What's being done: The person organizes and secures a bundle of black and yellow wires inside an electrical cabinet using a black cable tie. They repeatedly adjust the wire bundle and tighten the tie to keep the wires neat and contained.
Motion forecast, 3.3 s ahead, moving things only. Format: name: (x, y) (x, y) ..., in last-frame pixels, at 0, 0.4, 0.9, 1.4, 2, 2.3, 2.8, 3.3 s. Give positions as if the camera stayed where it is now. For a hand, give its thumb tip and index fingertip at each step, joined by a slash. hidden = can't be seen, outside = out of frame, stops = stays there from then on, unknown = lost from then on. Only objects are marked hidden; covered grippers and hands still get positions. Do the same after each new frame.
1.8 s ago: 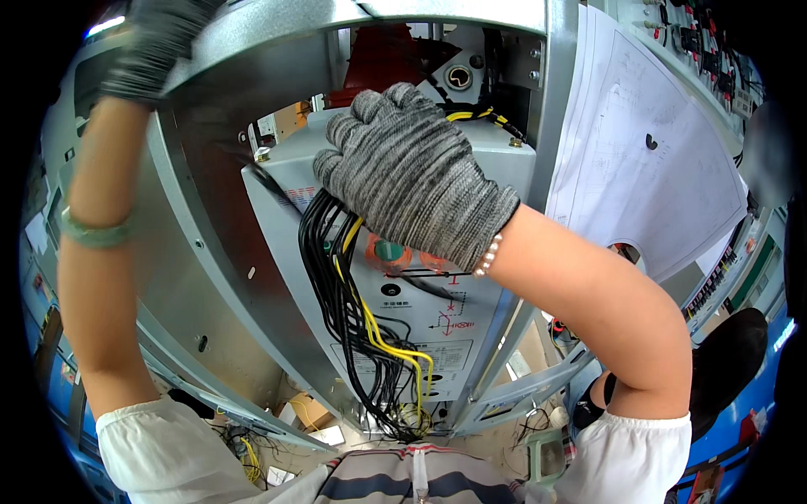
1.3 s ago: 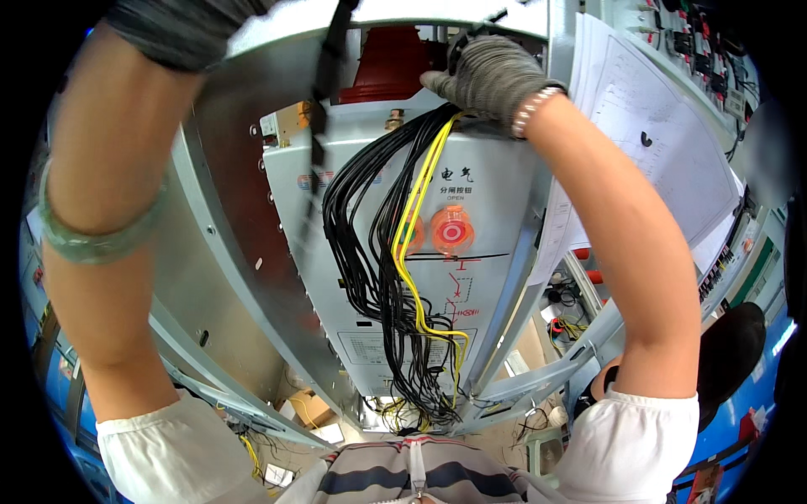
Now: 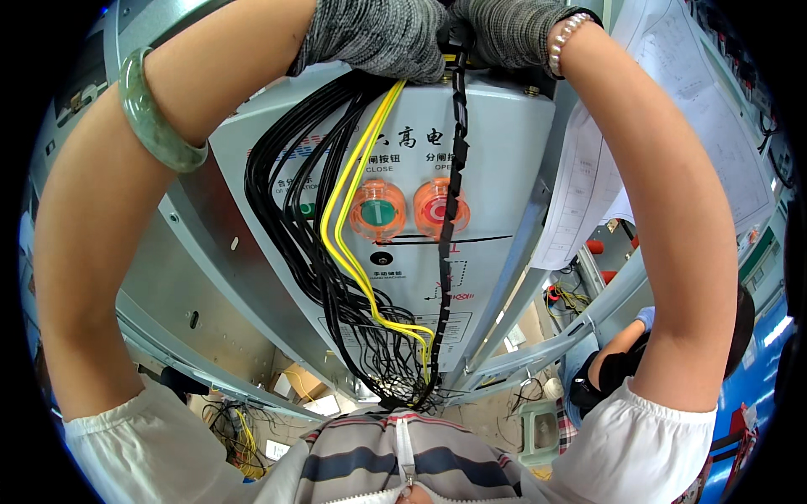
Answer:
bundle of black and yellow wires: (309, 208) (285, 191) (269, 180) (274, 183) (270, 179) (263, 177) (264, 200) (248, 195)
black spiral cable wrap: (453, 195) (441, 193) (452, 189) (506, 198) (485, 201) (426, 190) (384, 191) (358, 194)
left hand: (449, 81)/(451, 61) (424, 71)/(443, 45) (411, 65)/(462, 53) (415, 47)/(463, 48) (444, 54)/(455, 49) (445, 61)/(437, 50) (408, 56)/(407, 44) (443, 36)/(431, 35)
right hand: (484, 44)/(486, 37) (482, 41)/(485, 29) (496, 40)/(479, 33) (525, 67)/(520, 60) (486, 70)/(476, 70) (472, 81)/(472, 81) (475, 50)/(485, 40) (466, 47)/(470, 41)

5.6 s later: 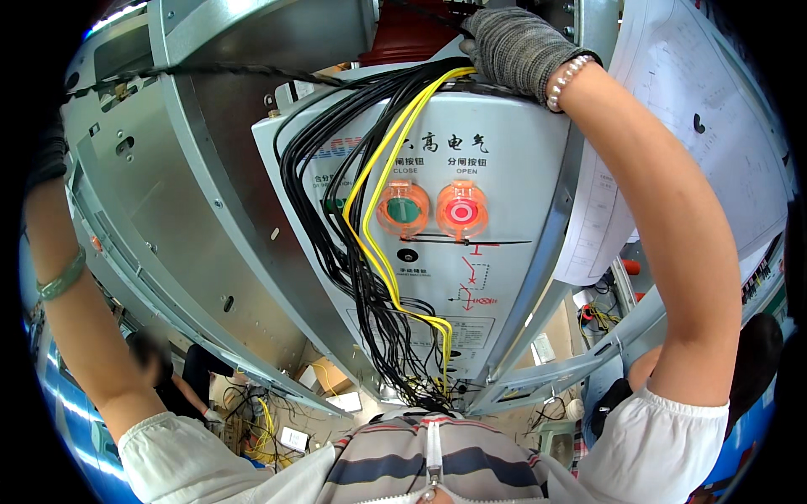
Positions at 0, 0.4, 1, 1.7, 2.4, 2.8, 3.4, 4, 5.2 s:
bundle of black and yellow wires: (343, 214) (332, 219) (339, 224) (294, 203) (313, 191) (325, 186) (319, 201) (307, 200) (341, 209)
black spiral cable wrap: (214, 69) (118, 95) (470, 198) (511, 204) (518, 194) (388, 174) (367, 190) (411, 199) hidden
right hand: (482, 65)/(490, 59) (480, 63)/(489, 54) (498, 52)/(505, 51) (515, 84)/(518, 83) (490, 71)/(495, 73) (498, 83)/(467, 83) (509, 71)/(516, 64) (515, 69)/(520, 61) (481, 43)/(511, 45)

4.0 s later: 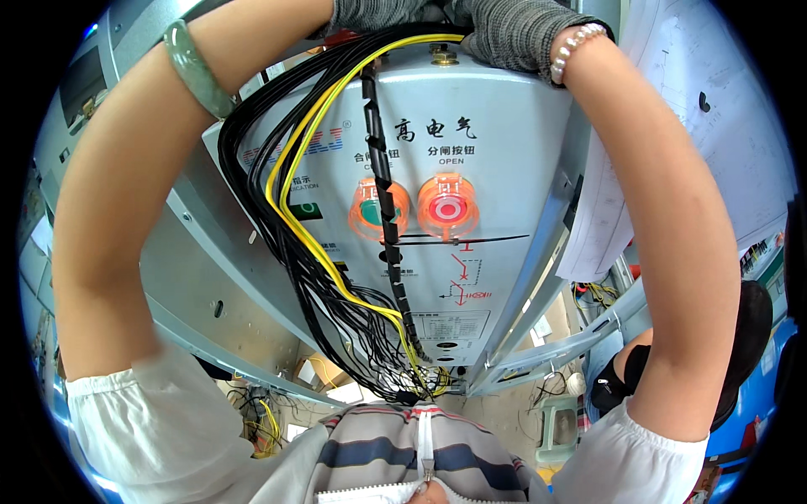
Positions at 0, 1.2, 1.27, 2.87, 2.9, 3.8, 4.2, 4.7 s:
bundle of black and yellow wires: (275, 202) (310, 208) (317, 198) (295, 201) (275, 208) (291, 206) (259, 205) (282, 199)
black spiral cable wrap: (383, 189) hidden hidden (365, 183) (343, 187) (377, 183) (370, 190) (391, 193)
right hand: (487, 41)/(492, 33) (446, 15)/(480, 16) (451, 17)/(477, 13) (435, 65)/(419, 54) (427, 62)/(411, 52) (468, 38)/(480, 30) (461, 34)/(464, 28) (460, 37)/(459, 28)

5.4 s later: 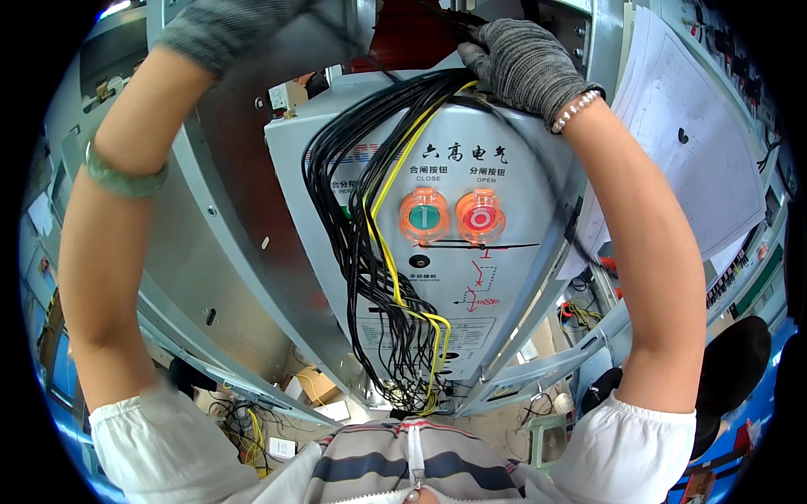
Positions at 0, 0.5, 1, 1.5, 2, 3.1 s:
bundle of black and yellow wires: (362, 214) (322, 207) (318, 222) (267, 218) (282, 208) (294, 207)
black spiral cable wrap: (485, 107) (491, 157) (494, 196) (501, 214) (462, 198) (388, 222)
left hand: outside (86, 169)/(122, 134) (339, 135)/(359, 74) (333, 89)/(381, 62) (372, 76)/(388, 76) (439, 81)/(418, 62)
right hand: (460, 48)/(482, 51) (459, 60)/(468, 50) (450, 56)/(449, 53) (450, 78)/(441, 76) (440, 82)/(406, 78) (453, 68)/(463, 59)

